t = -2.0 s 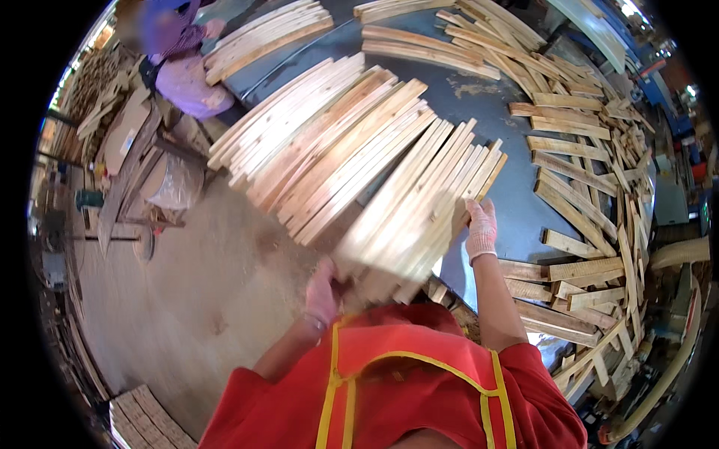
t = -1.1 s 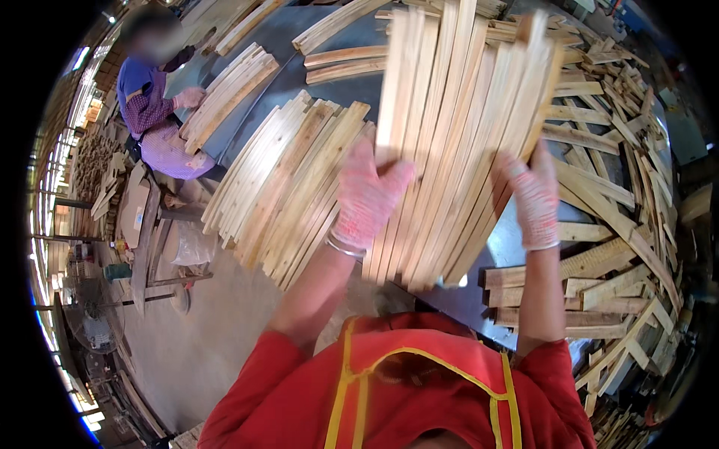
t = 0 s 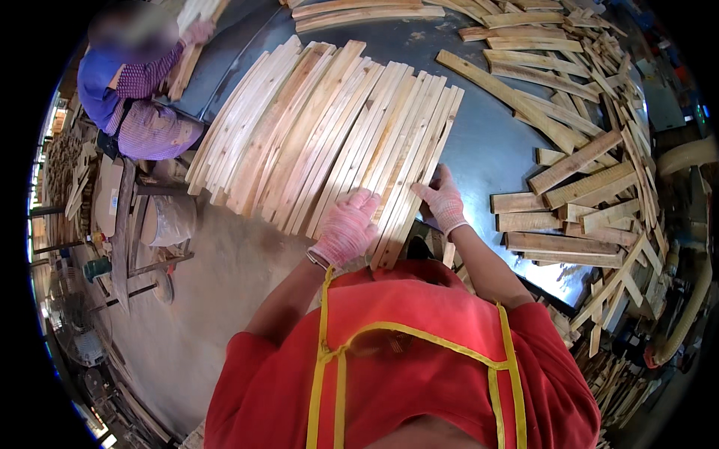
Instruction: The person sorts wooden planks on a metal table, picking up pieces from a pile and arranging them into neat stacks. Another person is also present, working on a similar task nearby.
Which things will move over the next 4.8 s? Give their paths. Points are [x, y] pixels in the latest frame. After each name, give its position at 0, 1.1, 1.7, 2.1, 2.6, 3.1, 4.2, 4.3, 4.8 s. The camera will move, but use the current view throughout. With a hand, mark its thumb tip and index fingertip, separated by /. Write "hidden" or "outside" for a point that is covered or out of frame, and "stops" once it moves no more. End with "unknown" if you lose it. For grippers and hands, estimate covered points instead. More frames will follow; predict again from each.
bundle of pale wooden planks: [395, 157] [378, 160] [366, 148] [374, 136] [320, 106] [264, 93] stops
orange-tinted wooden plank: hidden [349, 155] [306, 116] [294, 117] [253, 89] hidden hidden hidden hidden
long saw-marked wooden plank: hidden hidden hidden hidden hidden [573, 166] [549, 121] [457, 85] hidden
flat tan wooden plank: hidden hidden hidden hidden hidden hidden [544, 159] [544, 159] [506, 176]
left hand: [372, 225]/[374, 194] [342, 187]/[331, 181] [298, 157]/[301, 139] [301, 146]/[273, 130] [251, 122]/[234, 103] [201, 111]/[190, 90] [470, 148]/[469, 119] [449, 124]/[440, 108] [299, 144]/[291, 109]
right hand: [416, 186]/[427, 169] [412, 222]/[425, 200] [427, 170]/[449, 148] [395, 172]/[431, 165] [332, 124]/[338, 142] [304, 95]/[323, 87] [455, 167]/[479, 163] [391, 169]/[427, 152] [495, 174]/[518, 174]

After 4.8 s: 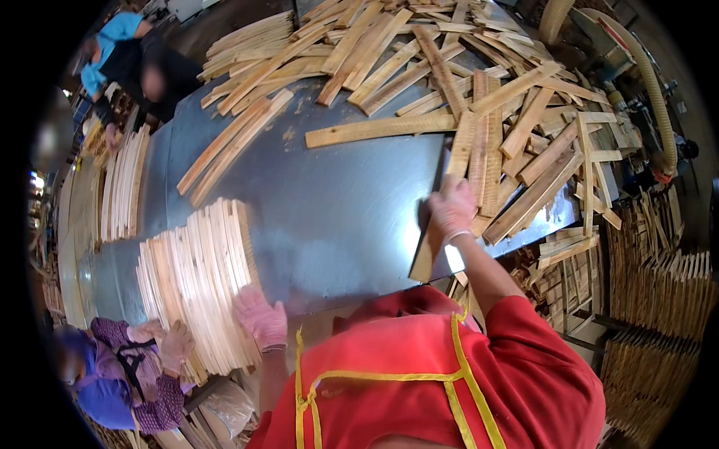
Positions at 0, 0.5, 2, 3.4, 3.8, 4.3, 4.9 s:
flat tan wooden plank: [446, 196] [365, 176] hidden hidden hidden hidden hidden
small bunch of wooden planks: hidden hidden [440, 145] [293, 244] [256, 262] [251, 270] hidden
brown wooden plank: hidden hidden hidden [392, 110] [392, 110] [397, 85] [269, 255]
reddish wooden plank: hidden hidden hidden [426, 70] [426, 70] [426, 70] [398, 89]
left hand: [279, 302]/[250, 282] [363, 239]/[338, 210] [290, 244]/[262, 221] [324, 337]/[302, 320] [293, 315]/[265, 298] [346, 268]/[328, 240] [284, 289]/[260, 269]
right hand: [437, 198]/[452, 179] [490, 129]/[496, 130] [427, 104]/[436, 98] [308, 266]/[315, 236] [336, 170]/[345, 149] [397, 142]/[393, 124] [403, 109]/[404, 86]

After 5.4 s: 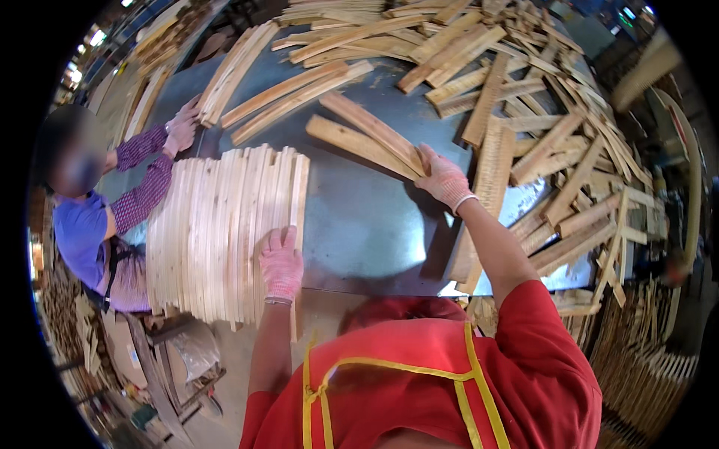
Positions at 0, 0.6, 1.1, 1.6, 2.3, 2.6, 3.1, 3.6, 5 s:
long yellowish wooden plank: [368, 149] [328, 197] [302, 211] [300, 218] hidden hidden hidden hidden hidden
reddish wooden plank: [376, 132] [344, 194] [316, 200] [317, 212] [317, 212] [317, 212] hidden hidden hidden
short wooden plank: hidden [397, 267] [536, 137] [332, 203] [328, 215] hidden hidden hidden hidden
long golden wooden plank: [485, 202] [485, 202] [485, 202] [488, 211] [348, 221] [329, 216] [321, 224] [318, 232] hidden
golden-brown wooden plank: [485, 99] [485, 99] [485, 99] [485, 99] [485, 99] [491, 94] [383, 213] [344, 230] [334, 210]
left hand: [297, 253]/[290, 229] [341, 246]/[322, 226] [316, 256]/[299, 228] [332, 276]/[320, 251] [344, 273]/[334, 246] [330, 278]/[312, 248] [319, 308]/[307, 279] [329, 302]/[314, 277] [350, 283]/[330, 255]
right hand: [419, 184]/[423, 146] [369, 254]/[372, 225] [514, 169]/[526, 158] [471, 216]/[496, 195] [452, 145]/[468, 134] [472, 129]/[489, 120] [375, 276]/[385, 241] [463, 195]/[454, 175] [342, 248]/[344, 229]

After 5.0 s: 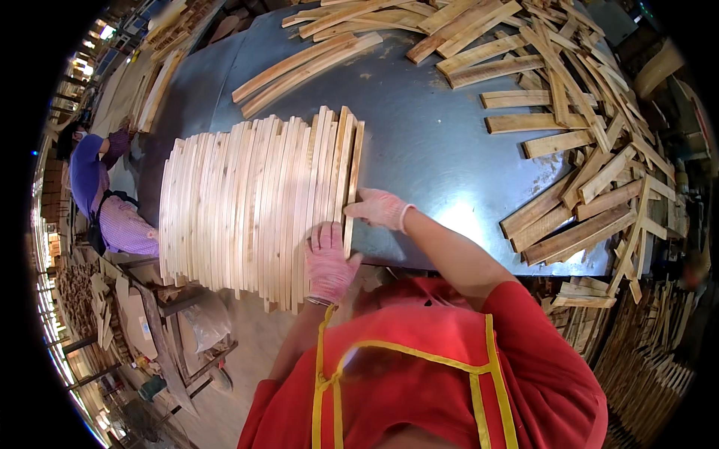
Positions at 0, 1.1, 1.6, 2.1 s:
short tan wooden plank: [354, 187] [410, 165] [300, 210] hidden
wide tan wooden plank: hidden [572, 119] [572, 119] [495, 25]
left hand: [355, 254]/[335, 225] [392, 228]/[379, 198] [300, 204]/[304, 204] [436, 191]/[420, 177]
right hand: [347, 218]/[351, 200] [513, 170]/[515, 153] [442, 205]/[440, 179] [501, 88]/[499, 72]

